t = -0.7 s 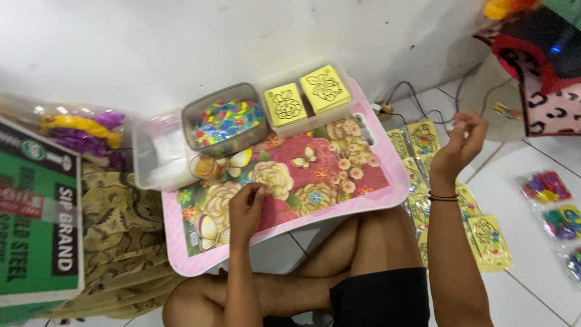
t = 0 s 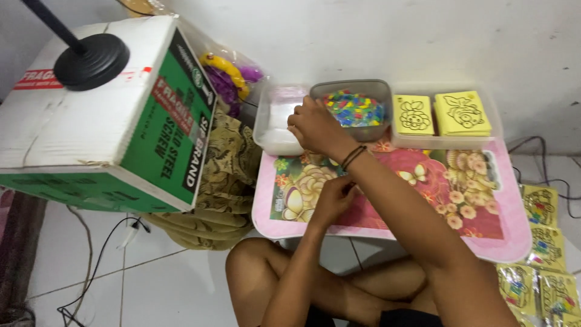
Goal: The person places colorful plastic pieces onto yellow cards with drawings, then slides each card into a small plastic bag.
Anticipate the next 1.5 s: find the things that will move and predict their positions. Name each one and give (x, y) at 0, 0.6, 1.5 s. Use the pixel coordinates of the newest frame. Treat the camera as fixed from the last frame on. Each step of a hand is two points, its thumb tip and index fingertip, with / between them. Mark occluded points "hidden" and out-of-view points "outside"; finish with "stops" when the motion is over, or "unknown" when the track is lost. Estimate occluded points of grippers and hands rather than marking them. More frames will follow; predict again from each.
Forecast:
left hand: (360, 187)/(362, 184) (354, 190)/(350, 197) (354, 190)/(354, 193)

